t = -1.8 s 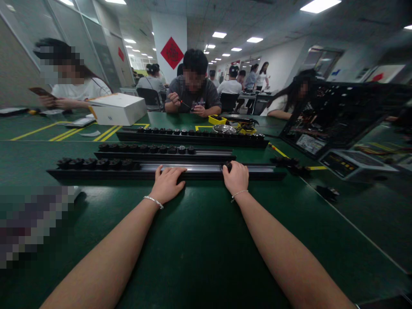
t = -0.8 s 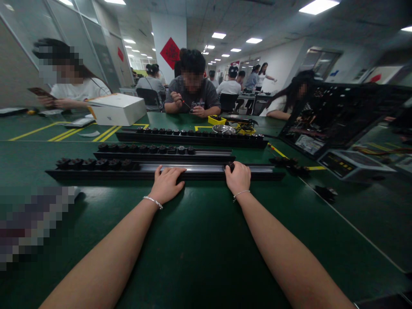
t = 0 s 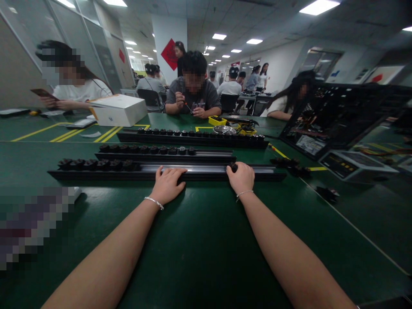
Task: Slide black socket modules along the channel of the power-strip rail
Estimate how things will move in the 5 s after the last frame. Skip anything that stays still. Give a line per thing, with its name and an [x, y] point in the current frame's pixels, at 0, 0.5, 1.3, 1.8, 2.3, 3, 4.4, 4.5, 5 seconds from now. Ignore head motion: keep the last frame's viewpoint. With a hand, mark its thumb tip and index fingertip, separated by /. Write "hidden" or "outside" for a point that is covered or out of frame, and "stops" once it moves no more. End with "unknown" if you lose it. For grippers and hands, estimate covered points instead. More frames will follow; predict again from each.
black socket module: [234, 167] [236, 168] [238, 167] [240, 167] [241, 167] [242, 167] [244, 167] [245, 167] [247, 167]
right hand: [229, 167]/[232, 166] [231, 166]/[234, 167] [233, 167]/[236, 168] [235, 166]/[237, 168] [237, 166]/[239, 168] [238, 166]/[240, 168] [240, 168]/[243, 168] [240, 168]/[243, 168] [243, 168]/[245, 168]

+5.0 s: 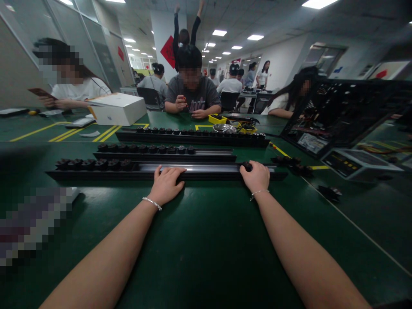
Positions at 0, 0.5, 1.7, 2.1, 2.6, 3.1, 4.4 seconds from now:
black socket module: [248, 167] [250, 166] [255, 166] [257, 166] [258, 166] [260, 166] [264, 166]
right hand: [244, 167]/[245, 167] [246, 166]/[248, 168] [250, 166]/[252, 169] [252, 166]/[254, 168] [253, 166]/[255, 167] [255, 166]/[256, 167] [259, 166]/[261, 166]

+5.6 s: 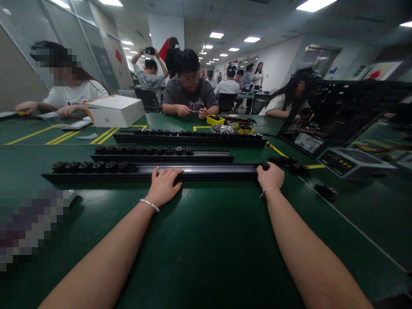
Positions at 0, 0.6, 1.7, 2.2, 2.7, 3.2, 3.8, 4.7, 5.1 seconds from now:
black socket module: [265, 166] [267, 166] [270, 166] [271, 166] [274, 166] [276, 166] [280, 166] [290, 168] [296, 166]
right hand: [260, 166]/[263, 165] [261, 166]/[264, 165] [265, 166]/[268, 164] [266, 166]/[270, 164] [268, 166]/[271, 164] [270, 167]/[275, 164] [272, 168]/[279, 164] [281, 168]/[287, 166] [288, 166]/[295, 164]

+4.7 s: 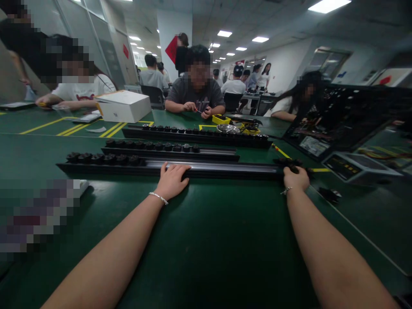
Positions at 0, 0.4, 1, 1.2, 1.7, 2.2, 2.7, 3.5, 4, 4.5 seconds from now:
left hand: [187, 178]/[190, 168] [187, 178]/[189, 168] [186, 178]/[188, 169] [186, 178]/[188, 169] [186, 176]/[188, 167] [154, 162]/[139, 151] [148, 162]/[134, 152] [138, 162]/[136, 154] [140, 162]/[132, 156] [141, 162]/[133, 156]
right hand: [285, 169]/[291, 168] [293, 168]/[300, 166] [285, 170]/[291, 170] [285, 170]/[291, 169] [266, 161]/[270, 152] [241, 166]/[241, 161] stops

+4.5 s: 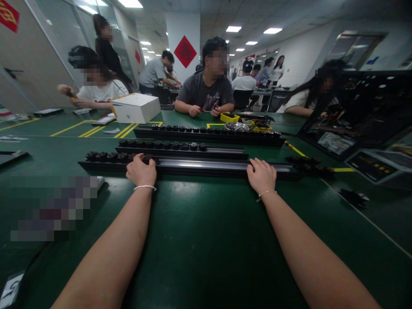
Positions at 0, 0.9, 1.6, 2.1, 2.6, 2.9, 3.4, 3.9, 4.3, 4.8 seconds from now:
black socket module: [147, 159] [149, 159] [151, 159] [153, 159] [154, 159] [155, 159] [157, 159] [157, 159] [159, 159] [161, 159]
left hand: [151, 160]/[144, 155] [154, 160]/[146, 154] [157, 160]/[149, 154] [159, 160]/[151, 155] [160, 160]/[153, 155] [162, 159]/[155, 155] [163, 160]/[157, 156] [163, 160]/[157, 156] [164, 160]/[159, 157] [167, 160]/[161, 157]

